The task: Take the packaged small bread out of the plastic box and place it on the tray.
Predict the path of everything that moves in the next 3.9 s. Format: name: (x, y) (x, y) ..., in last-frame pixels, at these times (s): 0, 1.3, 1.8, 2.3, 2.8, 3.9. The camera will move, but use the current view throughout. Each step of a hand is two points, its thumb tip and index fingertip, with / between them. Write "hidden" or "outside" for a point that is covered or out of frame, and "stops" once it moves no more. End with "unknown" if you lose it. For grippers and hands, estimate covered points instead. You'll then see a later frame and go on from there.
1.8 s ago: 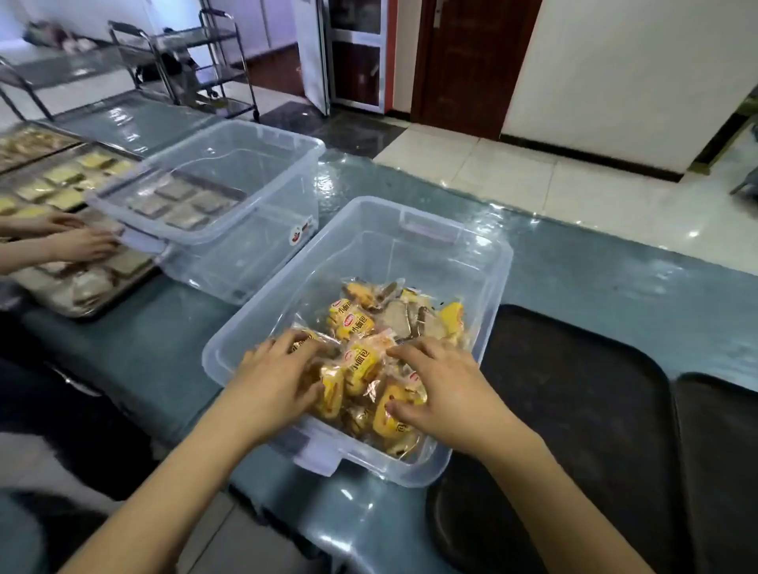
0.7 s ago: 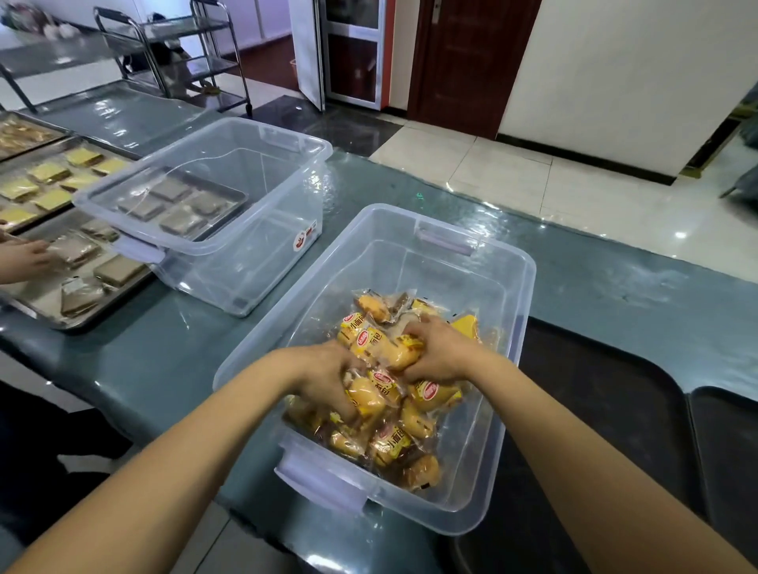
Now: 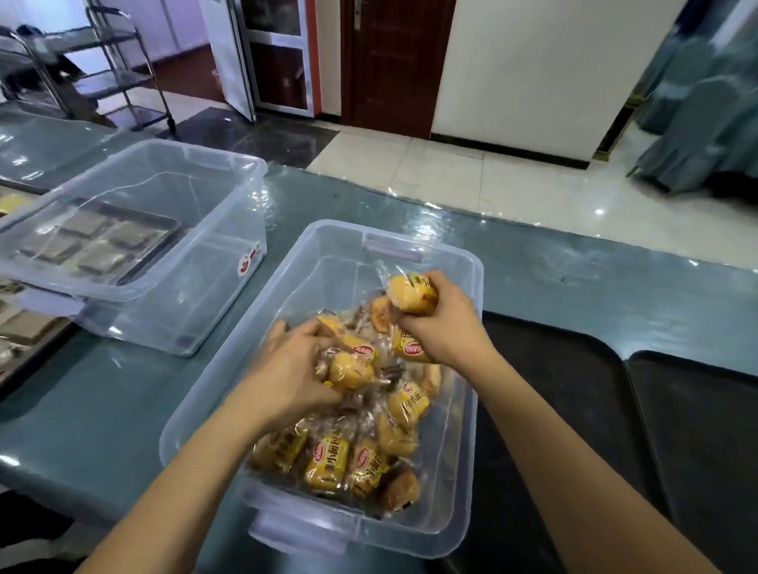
bunch of packaged small breads: (348, 361) outside outside outside outside hidden
bunch of packaged small breads: (407, 314) outside outside outside outside hidden
left hand: (358, 402)/(353, 348) outside outside outside outside outside
right hand: (393, 316)/(409, 288) outside outside outside outside outside

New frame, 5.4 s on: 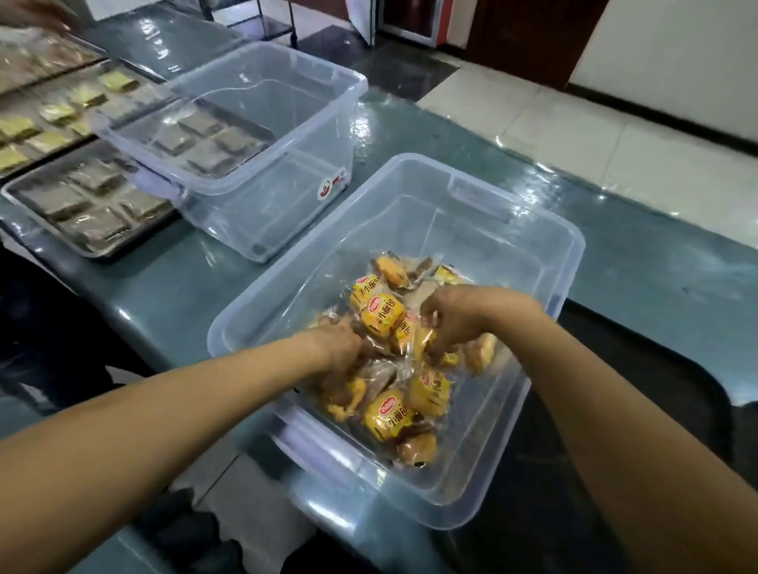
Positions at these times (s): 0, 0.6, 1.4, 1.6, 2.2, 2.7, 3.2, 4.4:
bunch of packaged small breads: (345, 396) (329, 374) (319, 365) (318, 367) (399, 366) (449, 285) outside outside
bunch of packaged small breads: (409, 331) (385, 307) (362, 309) (364, 303) (481, 255) (574, 240) outside outside
left hand: (345, 398)/(368, 355) (337, 376)/(354, 340) (320, 371)/(336, 336) (321, 371)/(340, 331) (409, 371)/(416, 344) (447, 316)/(448, 272) outside outside
right hand: (428, 360)/(429, 330) (396, 332)/(391, 301) (368, 340)/(351, 292) (362, 320)/(350, 288) (466, 259)/(491, 229) (554, 243)/(613, 212) outside outside

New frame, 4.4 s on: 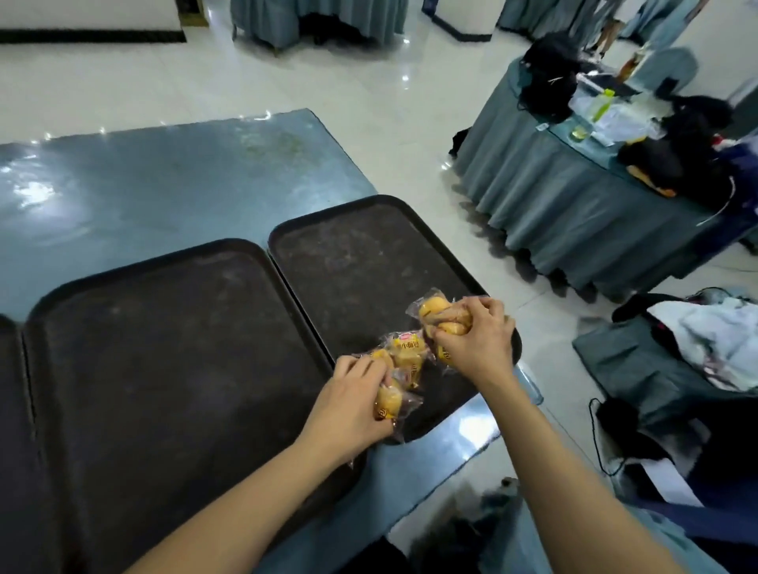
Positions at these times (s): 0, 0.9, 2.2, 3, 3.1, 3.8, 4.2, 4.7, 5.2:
bunch of packaged small breads: (388, 396) (433, 376) hidden hidden hidden hidden hidden hidden hidden
left hand: (397, 421)/(388, 385) (452, 381)/(429, 334) unknown
right hand: (435, 328)/(454, 307) (451, 280)/(449, 274) outside unknown

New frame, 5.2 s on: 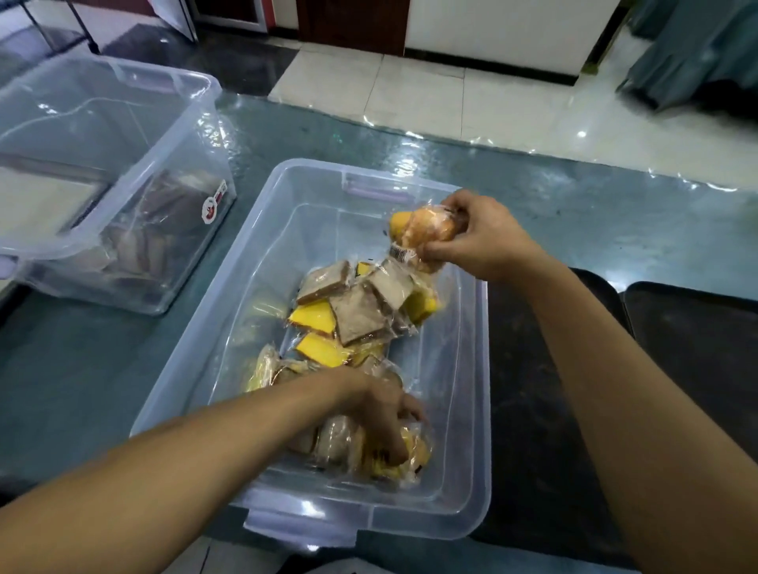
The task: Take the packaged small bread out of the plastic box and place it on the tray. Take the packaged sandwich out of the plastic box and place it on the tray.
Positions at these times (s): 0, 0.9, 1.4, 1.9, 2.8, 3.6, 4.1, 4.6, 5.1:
bunch of packaged small breads: (399, 452) (499, 269) outside outside outside outside hidden hidden hidden
bunch of packaged small breads: (422, 232) (688, 256) outside outside outside outside hidden hidden hidden
left hand: (401, 457)/(426, 418) (498, 303)/(508, 247) outside outside outside outside outside outside/(572, 557) (356, 398)/(349, 375)
right hand: (422, 252)/(436, 220) (609, 266)/(675, 239) outside outside outside outside outside (606, 484)/(582, 441) (418, 312)/(400, 292)

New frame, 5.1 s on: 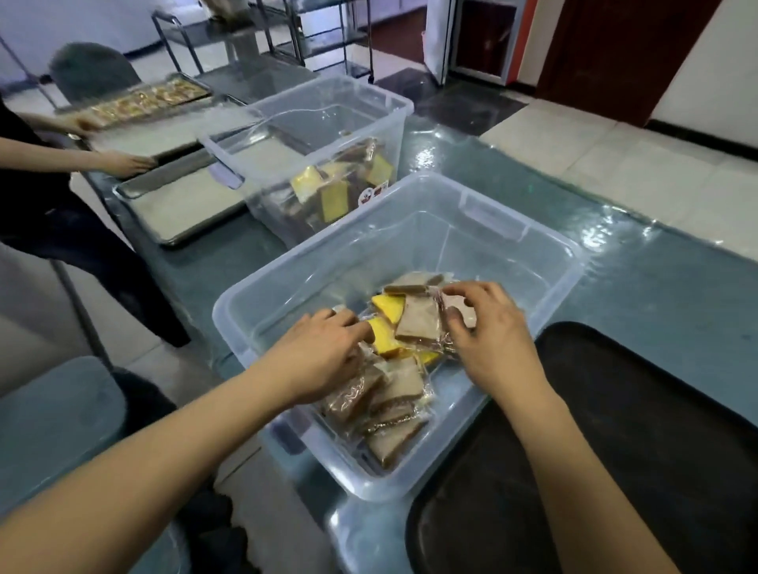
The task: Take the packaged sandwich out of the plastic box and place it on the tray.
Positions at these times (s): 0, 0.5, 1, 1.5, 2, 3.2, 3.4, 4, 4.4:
packaged brown sandwich: (324, 358) (324, 358) (313, 352) (308, 330) (297, 334) (366, 368) (363, 319) (696, 399) outside
bunch of packaged brown sandwiches: (420, 315) (420, 315) (424, 328) (413, 300) (412, 302) (433, 303) (459, 255) outside outside
packaged yellow sandwich: hidden hidden hidden hidden hidden hidden hidden (743, 406) outside
left hand: (363, 352)/(371, 337) (337, 339)/(364, 322) (321, 351)/(344, 326) (324, 322)/(359, 305) (307, 332)/(343, 302) (338, 368)/(370, 353) (355, 316)/(373, 300) (670, 429)/(678, 377) outside
right hand: (450, 315)/(444, 292) (451, 309)/(440, 285) (406, 318)/(425, 300) (395, 283)/(413, 279) (395, 285)/(420, 269) (423, 293)/(452, 262) (447, 254)/(486, 211) outside outside

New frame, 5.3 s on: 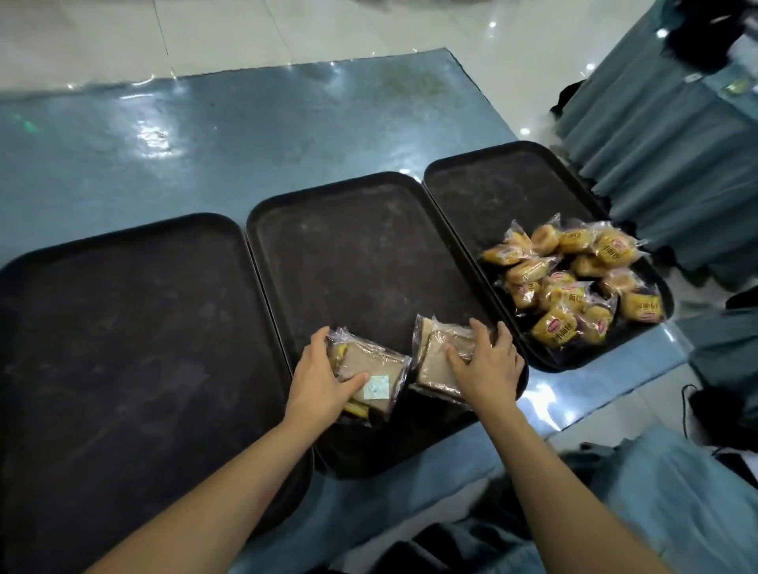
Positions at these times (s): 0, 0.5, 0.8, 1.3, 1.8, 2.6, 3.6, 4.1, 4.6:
bunch of packaged brown sandwiches: (447, 359) (464, 357) stops
packaged yellow sandwich: (352, 396) (350, 392) (283, 385) (220, 455) (200, 477) stops
left hand: (371, 373)/(326, 326) (350, 386)/(325, 346) (257, 399)/(242, 378) (154, 508)/(145, 468) outside outside outside outside outside
right hand: (448, 346)/(474, 320) (371, 399)/(385, 346) (371, 388)/(397, 345) (243, 417)/(249, 364) outside outside outside outside outside

